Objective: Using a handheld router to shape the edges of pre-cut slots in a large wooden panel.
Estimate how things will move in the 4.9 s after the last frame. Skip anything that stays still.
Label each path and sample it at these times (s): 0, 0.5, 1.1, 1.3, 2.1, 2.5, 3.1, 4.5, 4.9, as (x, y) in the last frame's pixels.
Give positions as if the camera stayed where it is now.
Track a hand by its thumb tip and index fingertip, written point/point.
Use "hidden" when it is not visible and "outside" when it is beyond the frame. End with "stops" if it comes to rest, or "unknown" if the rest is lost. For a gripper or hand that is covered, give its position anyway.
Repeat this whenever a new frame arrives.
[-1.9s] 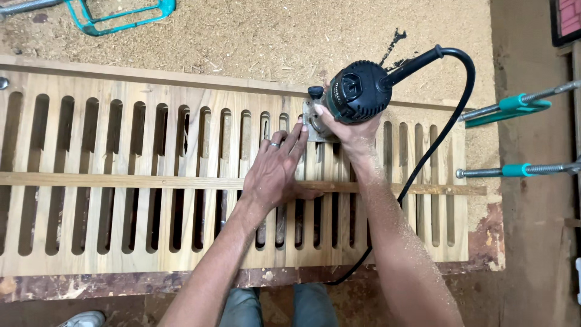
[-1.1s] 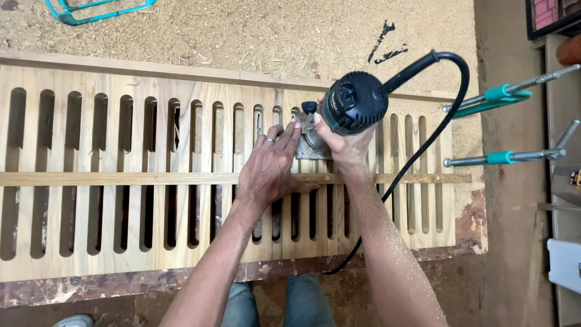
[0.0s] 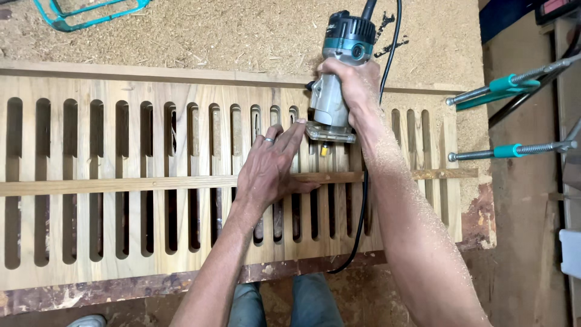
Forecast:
teal and black corded trim router: (340, 74) (354, 76) (358, 82) (361, 85) (365, 113) (365, 117) (361, 100) (364, 141) (362, 143)
left hand: (316, 186)/(302, 121) (305, 179)/(314, 124) (311, 184)/(313, 127) (312, 186)/(315, 126) (327, 157)/(317, 120) (323, 151)/(316, 121) (322, 135)/(314, 109) (332, 185)/(318, 146) (331, 187)/(316, 150)
right hand: (318, 69)/(323, 60) (336, 70)/(336, 63) (334, 76)/(344, 65) (333, 82)/(340, 76) (335, 110)/(361, 91) (335, 114)/(352, 100) (333, 101)/(346, 92) (329, 141)/(347, 127) (332, 138)/(343, 127)

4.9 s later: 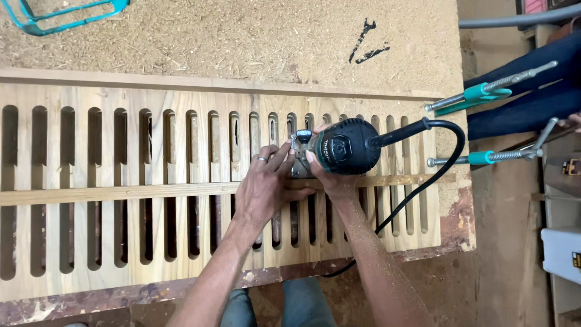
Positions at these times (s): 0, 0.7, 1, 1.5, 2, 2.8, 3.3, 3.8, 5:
teal and black corded trim router: (338, 150) (335, 106) (334, 100) (339, 108) (339, 136) (335, 139) (338, 141) (335, 150) (333, 121)
left hand: (309, 193)/(295, 156) (312, 199)/(326, 187) (295, 195)/(291, 189) (291, 198)/(291, 167) (307, 193)/(296, 124) (295, 171)/(292, 129) (274, 136)/(292, 118) (275, 96)/(324, 108) (305, 157)/(297, 132)
right hand: (307, 146)/(317, 135) (303, 110)/(316, 97) (302, 104)/(319, 84) (297, 110)/(326, 92) (304, 140)/(316, 129) (302, 143)/(318, 121) (300, 140)/(312, 122) (300, 155)/(330, 129) (308, 121)/(331, 111)

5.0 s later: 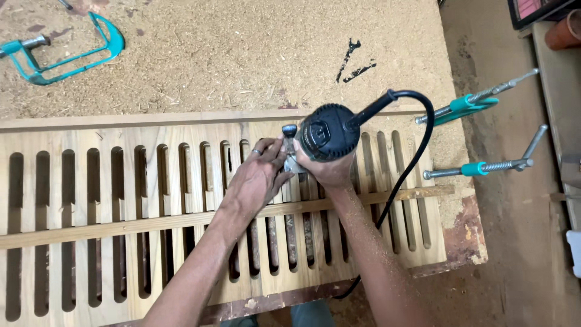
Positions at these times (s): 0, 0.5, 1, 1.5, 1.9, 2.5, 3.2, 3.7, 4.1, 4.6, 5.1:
teal and black corded trim router: (320, 139) (320, 159) (315, 117) (311, 103) (312, 103) (328, 104) (341, 128) (341, 152) (344, 145) (341, 128) (343, 119)
left hand: (296, 176)/(287, 152) (295, 191)/(286, 167) (296, 174)/(285, 153) (299, 172)/(282, 158) (307, 168)/(293, 159) (321, 164)/(306, 152) (316, 186)/(302, 165) (307, 186)/(300, 161) (308, 179)/(300, 156) (306, 164)/(297, 142) (314, 162)/(302, 136)
right hand: (296, 141)/(316, 130) (291, 161)/(303, 155) (290, 128)/(310, 112) (281, 97)/(302, 88) (286, 96)/(300, 86) (309, 96)/(313, 91) (318, 132)/(356, 108) (310, 143)/(323, 139) (309, 130)/(321, 136) (315, 100)/(317, 106) (315, 124)/(335, 102)

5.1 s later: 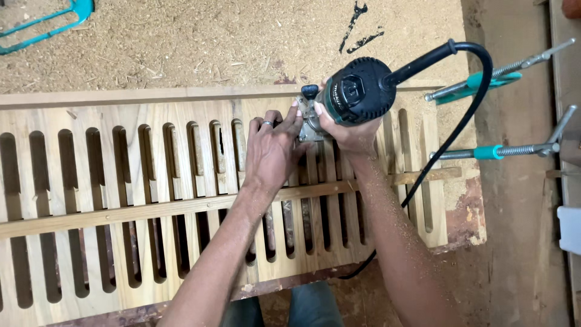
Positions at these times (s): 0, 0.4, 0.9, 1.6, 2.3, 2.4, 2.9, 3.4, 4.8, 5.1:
teal and black corded trim router: (347, 99) (350, 115) (353, 147) (350, 141) (345, 145) (343, 127) (335, 94) (334, 96) (340, 104) (337, 90)
left hand: (313, 148)/(300, 119) (288, 173)/(303, 132) (323, 194)/(306, 157) (302, 194)/(297, 159) (316, 201)/(295, 143) (317, 201)/(295, 143) (306, 138)/(293, 110) (305, 139)/(299, 116) (316, 165)/(303, 140) (324, 162)/(309, 135)
right hand: (314, 105)/(338, 80) (308, 117)/(350, 92) (314, 151)/(329, 137) (312, 141)/(323, 128) (307, 141)/(315, 127) (306, 131)/(320, 115) (290, 95)/(323, 77) (311, 96)/(327, 90) (308, 118)/(335, 95) (297, 90)/(324, 82)

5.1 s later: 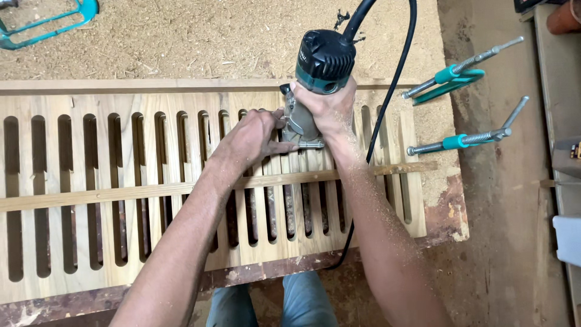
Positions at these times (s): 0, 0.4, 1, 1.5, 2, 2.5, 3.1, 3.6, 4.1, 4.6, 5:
teal and black corded trim router: (316, 85) (313, 74) (324, 72) (332, 77) (339, 83) (346, 119) (345, 117) (341, 90) (343, 109) (352, 131) (350, 136)
left hand: (306, 152)/(293, 128) (302, 140)/(277, 134) (319, 136)/(310, 135) (323, 145)/(302, 138) (322, 153)/(304, 133) (316, 161)/(304, 136) (314, 149)/(304, 123) (315, 132)/(304, 104) (338, 183)/(308, 120) (336, 185)/(311, 140) (334, 177)/(310, 146)
right hand: (278, 84)/(303, 77) (292, 66)/(303, 55) (305, 64)/(311, 62) (314, 68)/(323, 61) (317, 79)/(325, 70) (328, 104)/(326, 116) (317, 104)/(319, 107) (322, 81)/(319, 88) (312, 119)/(326, 100) (322, 144)/(331, 127) (321, 147)/(331, 131)

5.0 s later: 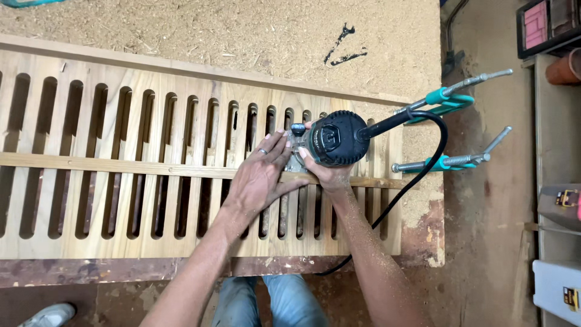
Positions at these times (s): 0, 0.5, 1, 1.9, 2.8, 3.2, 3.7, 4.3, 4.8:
teal and black corded trim router: (330, 143) (327, 116) (335, 89) (338, 132) (334, 123) (336, 91) (340, 96) (339, 131) (338, 100)
left hand: (308, 182)/(291, 148) (293, 150)/(292, 127) (295, 130)/(296, 111) (306, 179)/(295, 147) (296, 159)/(293, 137) (281, 125)/(292, 114) (294, 134)/(296, 119) (298, 160)/(296, 143) (302, 152)/(299, 130)
right hand: (298, 148)/(310, 133) (299, 122)/(310, 103) (302, 97)/(317, 75) (302, 133)/(329, 112) (298, 120)/(322, 106) (304, 92)/(337, 72) (304, 96)/(326, 77) (305, 131)/(324, 113) (306, 97)/(322, 87)

